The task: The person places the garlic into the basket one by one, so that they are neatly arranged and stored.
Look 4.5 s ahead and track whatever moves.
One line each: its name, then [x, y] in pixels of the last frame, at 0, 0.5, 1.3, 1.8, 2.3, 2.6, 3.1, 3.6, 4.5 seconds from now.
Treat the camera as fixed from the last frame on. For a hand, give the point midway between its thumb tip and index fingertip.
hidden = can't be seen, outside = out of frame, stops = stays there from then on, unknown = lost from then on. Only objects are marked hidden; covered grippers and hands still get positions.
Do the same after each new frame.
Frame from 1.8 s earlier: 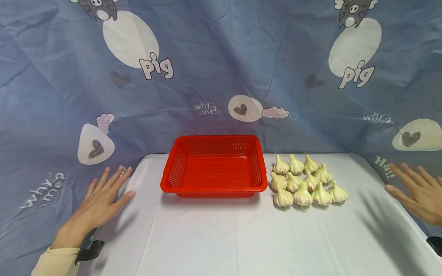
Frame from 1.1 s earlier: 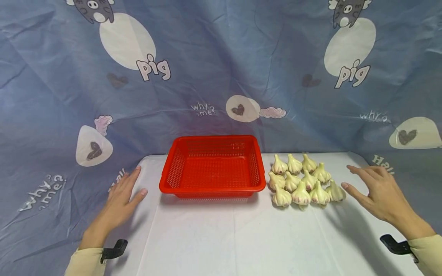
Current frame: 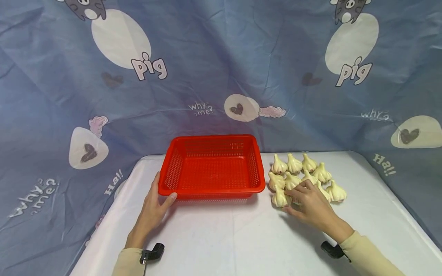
white garlic bulb: [280, 199] [279, 199] [277, 201] [276, 201] [277, 197] [275, 185] [274, 165] [262, 149] [226, 141]
right hand: [281, 200] [279, 201] [276, 200] [275, 201] [274, 197] [272, 186] [271, 166] [260, 151] [222, 143]

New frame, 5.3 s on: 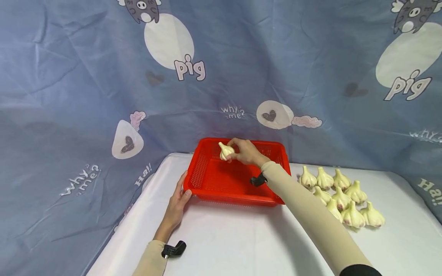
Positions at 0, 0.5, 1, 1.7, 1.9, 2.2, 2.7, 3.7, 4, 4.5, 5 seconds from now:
white garlic bulb: [227, 153] [221, 156] [219, 159] stops
right hand: [223, 152] [218, 156] [216, 160] [213, 161] [214, 160] [215, 160] [216, 160] [247, 153] [264, 161] [298, 182] [324, 208]

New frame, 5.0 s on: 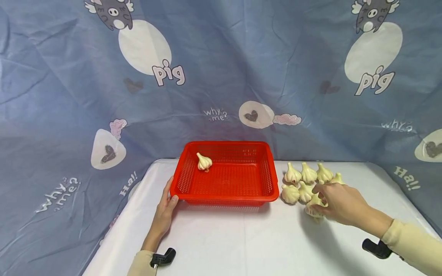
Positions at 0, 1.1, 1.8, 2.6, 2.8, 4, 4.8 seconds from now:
white garlic bulb: [315, 206] [310, 207] [309, 213] [310, 216] [310, 216] [290, 173] [261, 149]
right hand: [307, 202] [308, 210] [305, 212] [308, 216] [309, 216] [288, 173] [261, 149]

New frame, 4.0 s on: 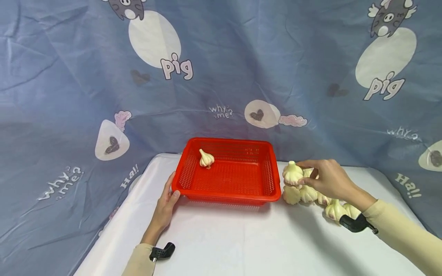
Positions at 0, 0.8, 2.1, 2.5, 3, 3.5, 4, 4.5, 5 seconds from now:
white garlic bulb: [293, 174] [265, 149] [229, 147] [223, 153] [224, 157] [222, 159] stops
right hand: [292, 174] [265, 149] [228, 148] [221, 154] [222, 159] [220, 162] stops

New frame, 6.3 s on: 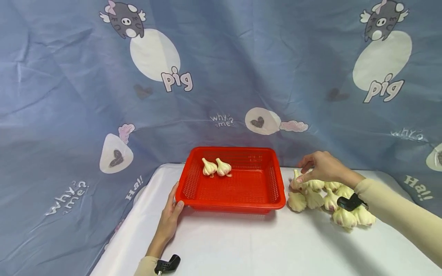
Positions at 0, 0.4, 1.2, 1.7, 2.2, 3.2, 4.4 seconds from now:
white garlic bulb: [345, 217] [345, 217] [343, 216] [340, 218] [339, 217] [337, 213] [295, 161]
right hand: [292, 176] [323, 185] [345, 214] [338, 222] [335, 221] [334, 218] [292, 166]

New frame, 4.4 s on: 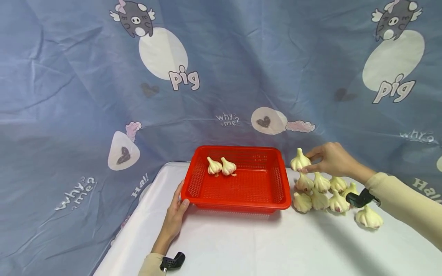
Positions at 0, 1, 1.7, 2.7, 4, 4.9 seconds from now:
white garlic bulb: [300, 161] [262, 148] [254, 153] [245, 164] [245, 168] [246, 168]
right hand: [298, 166] [260, 152] [252, 156] [242, 166] [243, 170] [243, 170]

